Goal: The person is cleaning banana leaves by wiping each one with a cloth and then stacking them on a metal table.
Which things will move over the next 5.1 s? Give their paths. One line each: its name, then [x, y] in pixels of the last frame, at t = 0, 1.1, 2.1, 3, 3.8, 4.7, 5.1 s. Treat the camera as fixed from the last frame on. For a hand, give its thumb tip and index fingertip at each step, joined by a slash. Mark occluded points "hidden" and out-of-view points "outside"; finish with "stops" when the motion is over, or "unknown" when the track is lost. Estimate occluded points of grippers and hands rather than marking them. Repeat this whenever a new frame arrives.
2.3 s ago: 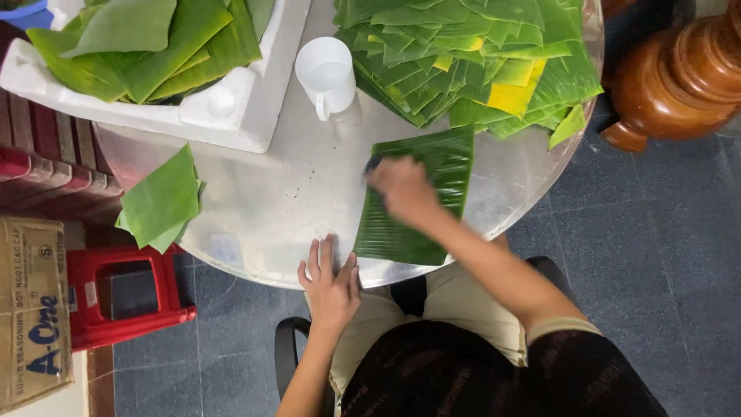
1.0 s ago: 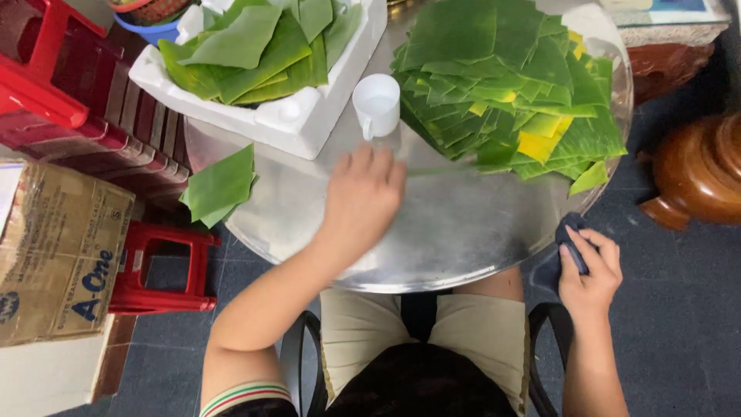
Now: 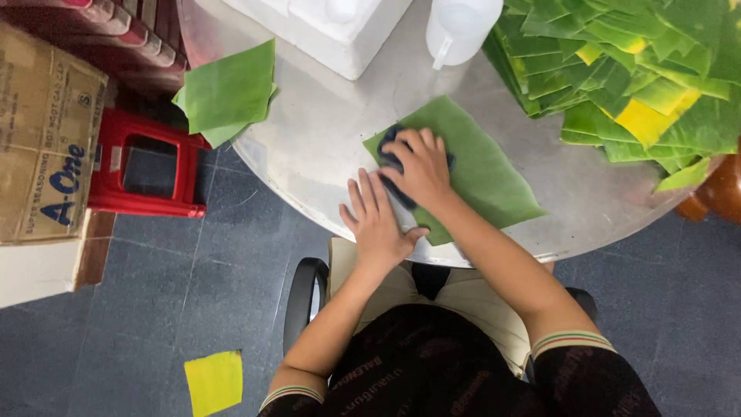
dark blue cloth: [399, 156] [429, 221] [476, 113] [462, 182] [422, 193] [532, 197] [565, 210]
banana leaf piece: [456, 171] [446, 162] [435, 172] [426, 163] [448, 163] [428, 163] [435, 171]
left hand: [428, 236]/[373, 175] [403, 187]/[373, 148] [388, 184]/[369, 151] [371, 167]/[366, 150] [380, 169]/[369, 147] [376, 159]/[364, 140] [369, 133]/[373, 126]
right hand: [384, 170]/[385, 151] [426, 225]/[413, 215] [451, 129]/[452, 109] [451, 207]/[453, 176] [421, 205]/[406, 202] [523, 211]/[516, 186] [566, 214]/[570, 190]

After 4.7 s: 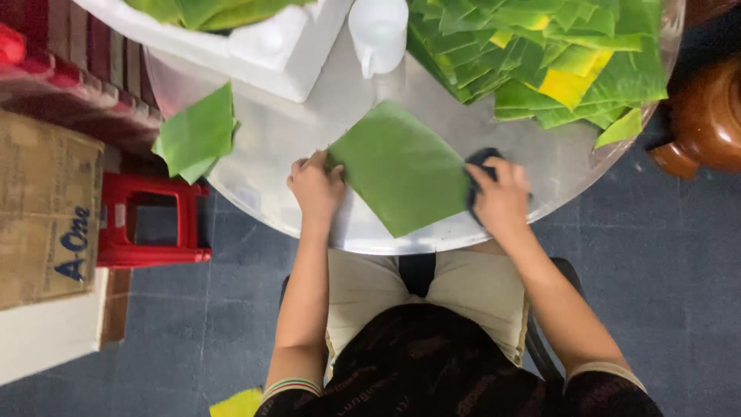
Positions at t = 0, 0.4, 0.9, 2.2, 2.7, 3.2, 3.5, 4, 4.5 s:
dark blue cloth: [486, 176] [518, 182] [521, 177] [538, 174] [391, 187] [403, 124] [423, 104] [398, 203] [404, 181]
banana leaf piece: [399, 168] [405, 173] outside outside stops
banana leaf piece: hidden outside outside [443, 139] [427, 175] [418, 187] [419, 191] [421, 172] [419, 171]
left hand: [339, 169]/[325, 154] [324, 146]/[327, 140] outside [443, 193]/[444, 190] [391, 235]/[353, 179] [395, 236]/[381, 186] [385, 218]/[371, 169] [359, 190]/[364, 164] [369, 190]/[363, 164]
right hand: [482, 191]/[468, 169] [522, 186]/[516, 162] [528, 182]/[517, 161] [540, 168]/[544, 152] [389, 202]/[372, 192] [405, 146]/[392, 124] [420, 128]/[411, 111] [402, 223]/[391, 212] [411, 200]/[397, 190]

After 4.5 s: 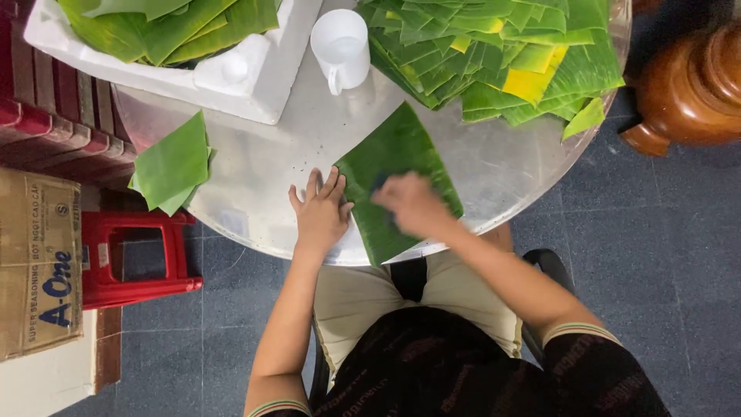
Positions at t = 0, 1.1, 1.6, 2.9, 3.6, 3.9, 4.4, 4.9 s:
dark blue cloth: [384, 190] [518, 184] [331, 177] [374, 204] [335, 184] [344, 172] [358, 175] [378, 127]
left hand: [351, 203]/[342, 177] [307, 173]/[310, 168] [315, 203]/[309, 193] [338, 207]/[308, 198] [338, 214]/[307, 200] stops
right hand: [393, 208]/[378, 199] [522, 164]/[525, 150] [333, 192]/[317, 180] [372, 212]/[366, 215] [343, 189]/[325, 181] [363, 171]/[346, 167] [365, 170]/[347, 162] [375, 137]/[362, 122]

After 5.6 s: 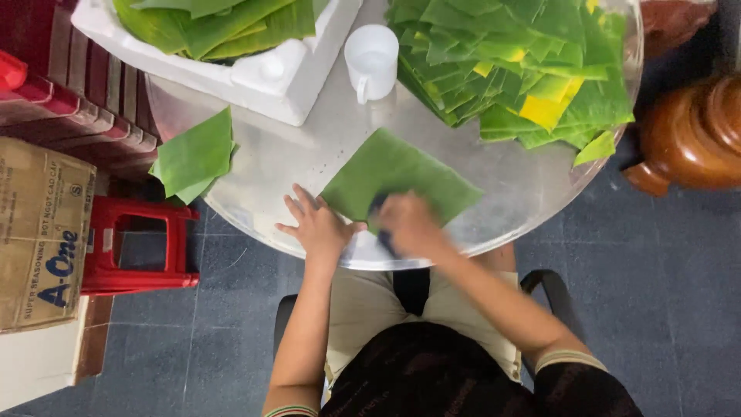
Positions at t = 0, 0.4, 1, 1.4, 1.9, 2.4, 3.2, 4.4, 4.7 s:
dark blue cloth: [384, 220] [488, 162] [500, 202] [503, 198] [508, 199] [514, 198] [499, 178] [385, 172] [413, 193]
banana leaf piece: [398, 185] [399, 188] [317, 61] outside outside stops
banana leaf piece: hidden outside outside outside outside outside [427, 176] [428, 140] [429, 142]
left hand: [366, 230]/[319, 200] [359, 216]/[327, 198] [236, 40]/[250, 38] outside [493, 16]/[481, 6] [520, 36]/[521, 26] [431, 247]/[419, 224] [320, 222]/[311, 217] [370, 194]/[368, 180]
right hand: [410, 213]/[396, 198] [489, 167]/[485, 144] [509, 197]/[505, 176] [512, 193]/[508, 175] [514, 192]/[510, 177] [519, 192]/[515, 176] [497, 167]/[499, 157] [390, 179]/[372, 171] [409, 185]/[401, 175]

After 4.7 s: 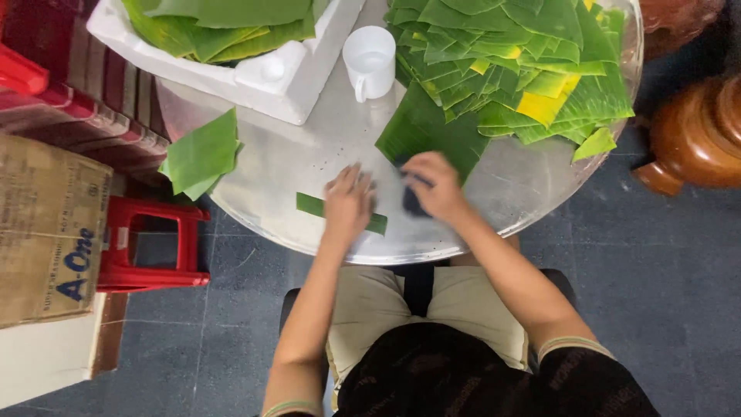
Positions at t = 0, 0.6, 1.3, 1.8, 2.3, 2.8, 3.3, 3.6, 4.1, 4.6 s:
dark blue cloth: [415, 190] [468, 211] [463, 204] [464, 203] [476, 208] [349, 187] [367, 134] [419, 145] [499, 194] [503, 199]
banana leaf piece: [431, 137] [431, 137] [431, 137] [431, 137] [423, 146] [389, 171] [382, 178] [374, 177] [390, 180] [397, 181]
narrow banana leaf strip: [340, 213] [358, 205] [217, 126] [234, 122] stops
left hand: [372, 191]/[370, 178] [349, 214]/[355, 201] [225, 148]/[233, 130] [285, 146]/[285, 143] [405, 197]/[393, 174] [366, 222]/[341, 200] [369, 218]/[336, 202] [369, 219]/[338, 203] [329, 197]/[322, 194] [341, 179]/[335, 175]
right hand: [411, 183]/[402, 173] [465, 195]/[461, 185] [466, 197]/[458, 185] [465, 196]/[457, 186] [478, 193]/[476, 182] [351, 195]/[340, 191] [367, 157]/[356, 149] [417, 167]/[404, 148] [503, 185]/[498, 171] [504, 193]/[500, 180]

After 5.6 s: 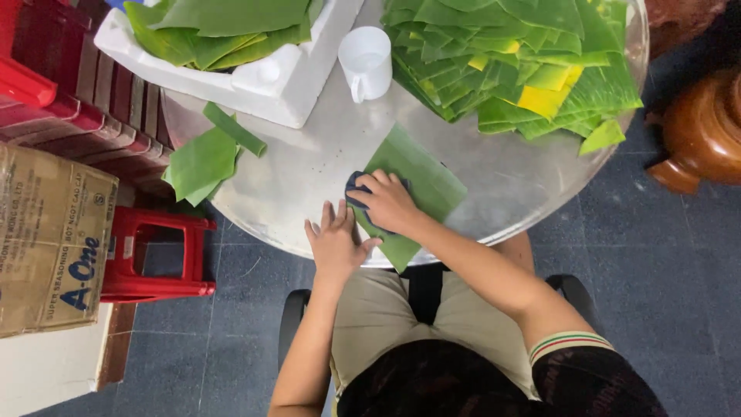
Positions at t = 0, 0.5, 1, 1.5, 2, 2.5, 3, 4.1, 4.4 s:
dark blue cloth: [366, 197] [362, 178] [389, 201] [400, 196] [411, 159] [391, 187] [367, 230] [419, 302] [482, 288]
banana leaf piece: [408, 195] [406, 196] [403, 191] [402, 194] [399, 199] [399, 194] [402, 191] [399, 195] [355, 96]
left hand: [381, 241]/[351, 210] [379, 241]/[351, 208] [377, 241]/[349, 208] [375, 241]/[350, 208] [380, 240]/[351, 207] [398, 139]/[400, 131] [401, 139]/[397, 133] [373, 153]/[374, 150] [290, 76]/[308, 67]
right hand: [370, 199]/[352, 191] [363, 181]/[356, 178] [381, 197]/[377, 192] [408, 204]/[390, 186] [413, 166]/[399, 146] [383, 175]/[376, 170] [352, 228]/[337, 223] [423, 309]/[405, 298] [478, 280]/[469, 269]

